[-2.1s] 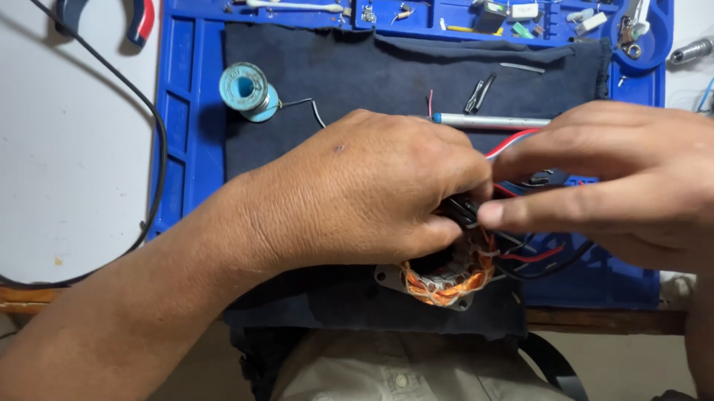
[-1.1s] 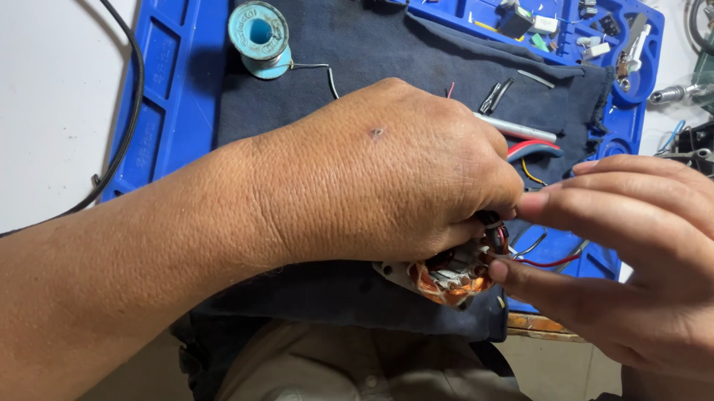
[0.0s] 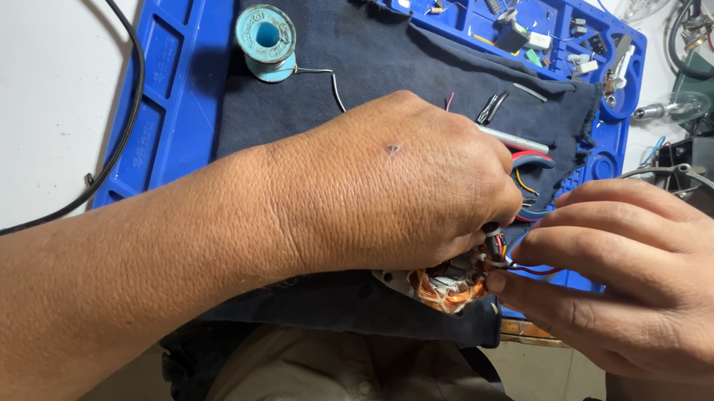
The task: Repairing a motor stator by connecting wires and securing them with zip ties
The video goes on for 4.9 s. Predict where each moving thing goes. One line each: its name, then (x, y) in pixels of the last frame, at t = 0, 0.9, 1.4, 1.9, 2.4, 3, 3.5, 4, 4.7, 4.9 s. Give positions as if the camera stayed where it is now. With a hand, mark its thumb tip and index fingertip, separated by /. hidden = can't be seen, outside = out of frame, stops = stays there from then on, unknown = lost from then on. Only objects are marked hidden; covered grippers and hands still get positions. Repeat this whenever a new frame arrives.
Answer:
motor stator with copper windings: (444, 268) (452, 264) (460, 260) (469, 249) (464, 253) (459, 258) (468, 269) (469, 266) (471, 262) (467, 260)
left hand: (476, 227)/(463, 226) (478, 223)/(466, 221) (482, 232)/(494, 207) (480, 195)/(466, 193) (468, 175)/(462, 181) (467, 190)/(456, 178) (463, 210)/(450, 188) (488, 204)/(472, 237) (464, 209)/(450, 205) (449, 214)/(445, 215)
right hand: (508, 290)/(489, 281) (522, 291)/(501, 257) (544, 306)/(534, 246) (535, 283)/(532, 238) (529, 289)/(517, 225) (515, 283)/(506, 226) (513, 273)/(503, 225) (512, 279)/(505, 238) (504, 280)/(503, 232) (505, 280)/(504, 230)

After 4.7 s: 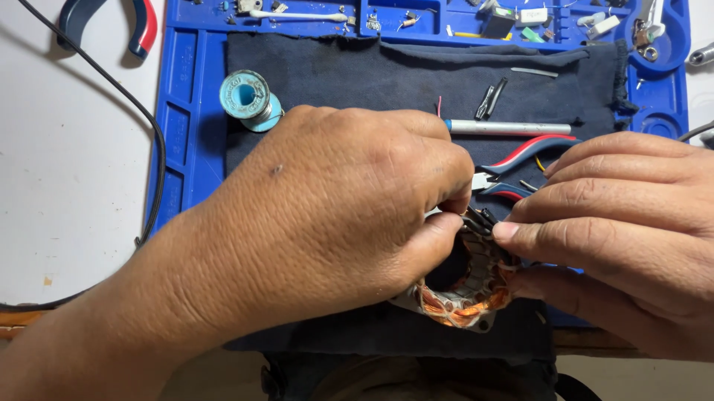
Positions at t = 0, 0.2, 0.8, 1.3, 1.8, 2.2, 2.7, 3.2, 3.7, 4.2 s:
left hand: (440, 219)/(432, 216) (424, 226)/(429, 227) (448, 237)/(441, 213) (430, 219)/(436, 201) (436, 207)/(436, 201) (434, 219)/(430, 221) (457, 226)/(449, 229) (456, 223)/(425, 219) (462, 226)/(437, 201) (471, 222)/(470, 197)
right hand: (506, 290)/(496, 235) (508, 289)/(497, 234) (507, 288)/(494, 233) (516, 296)/(500, 230) (536, 319)/(508, 229) (521, 303)/(500, 236) (518, 301)/(499, 236) (517, 299)/(503, 235) (544, 308)/(524, 236) (550, 304)/(530, 233)

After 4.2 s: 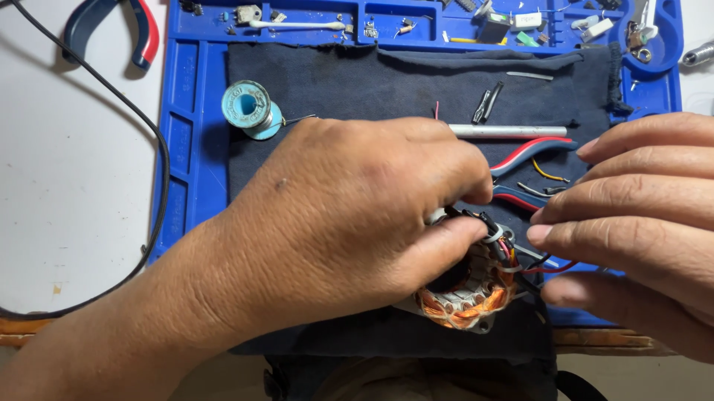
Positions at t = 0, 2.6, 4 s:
motor stator with copper windings: (463, 275) (419, 267) (419, 267)
silver craft knife: (504, 131) (504, 131) (522, 94)
red and blue diagonal cutters: (520, 178) (520, 178) (555, 118)
left hand: (471, 225)/(469, 201) (478, 164)/(479, 97) (437, 127)/(441, 111)
right hand: (550, 304)/(529, 235) (561, 159)/(552, 131) (599, 121)/(582, 82)

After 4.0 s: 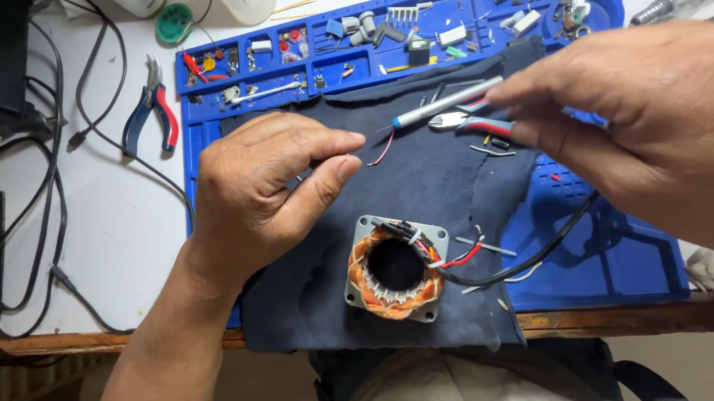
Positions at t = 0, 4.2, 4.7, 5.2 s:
left hand: (352, 157)/(354, 143) (290, 226)/(305, 183) (282, 190)/(288, 172) (341, 187)/(317, 190)
right hand: (512, 116)/(492, 84) (549, 124)/(534, 110) unknown

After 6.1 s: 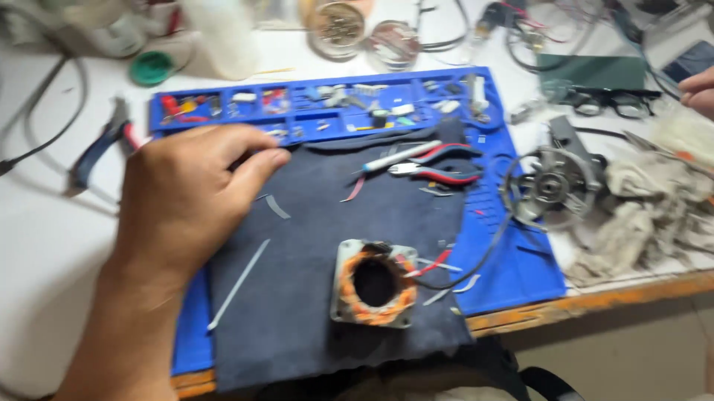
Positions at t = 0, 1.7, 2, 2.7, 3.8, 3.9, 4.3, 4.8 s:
white zip tie: hidden hidden outside outside outside outside (491, 176) (481, 220)

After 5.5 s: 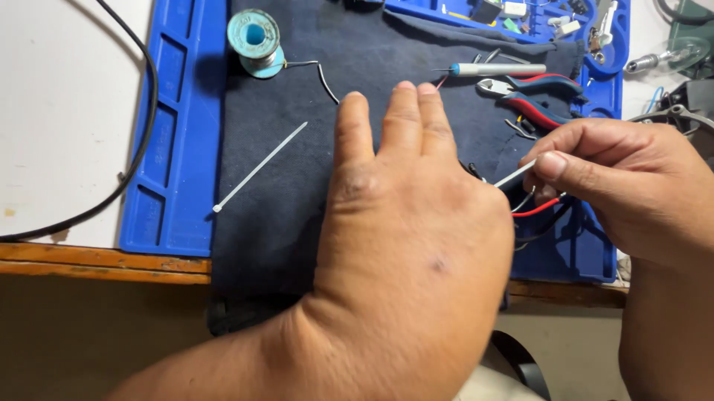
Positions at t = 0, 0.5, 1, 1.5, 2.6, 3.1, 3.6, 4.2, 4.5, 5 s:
motor stator with copper windings: (465, 202) (486, 207) (478, 177) hidden hidden hidden hidden hidden hidden hidden
white zip tie: (513, 175) (497, 178) (501, 186) (496, 174) (510, 191) (509, 188) (508, 185) (501, 182) (497, 183) hidden
left hand: (477, 229)/(461, 189) (472, 198)/(462, 207) (495, 195)/(496, 201) (500, 207)/(493, 200) (501, 185)/(495, 205) (512, 167)/(502, 200) (506, 188)/(502, 192) (500, 182)/(492, 193) (503, 180)/(495, 195) (517, 188)/(512, 200)
right hand: (543, 162)/(529, 168) (509, 170)/(509, 166) (503, 193)/(496, 184) (512, 198)/(498, 186) (499, 207)/(499, 187) (500, 207)/(493, 187) (506, 200)/(493, 188) (497, 196)/(501, 190) (490, 199)/(491, 185) (499, 185)/(509, 203)

